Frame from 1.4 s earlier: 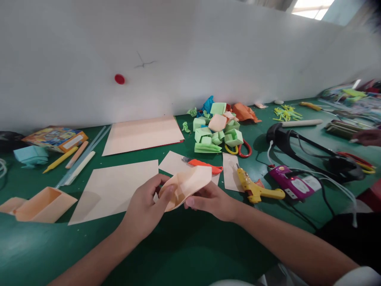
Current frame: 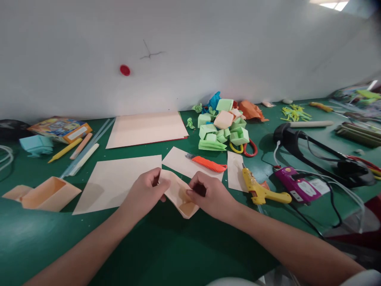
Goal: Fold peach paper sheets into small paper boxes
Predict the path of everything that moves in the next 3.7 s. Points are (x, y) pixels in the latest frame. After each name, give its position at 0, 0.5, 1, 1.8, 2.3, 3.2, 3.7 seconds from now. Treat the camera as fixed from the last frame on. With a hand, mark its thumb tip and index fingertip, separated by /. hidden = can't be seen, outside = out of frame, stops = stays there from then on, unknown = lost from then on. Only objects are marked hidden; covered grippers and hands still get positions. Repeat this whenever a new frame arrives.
peach paper box: (179, 195) (183, 201) (183, 205) (182, 205) (184, 210) (188, 212) (189, 208)
left hand: (172, 182)/(169, 183) (177, 181)/(162, 197) (183, 194)/(173, 206) (175, 192)/(168, 195) (176, 201)/(173, 200) (189, 197)/(183, 194) (184, 196)/(181, 188)
right hand: (187, 193)/(189, 191) (183, 198)/(180, 200) (184, 200)/(190, 196) (185, 197)/(183, 197) (185, 202)/(183, 203) (186, 206)/(194, 202) (189, 199)/(198, 202)

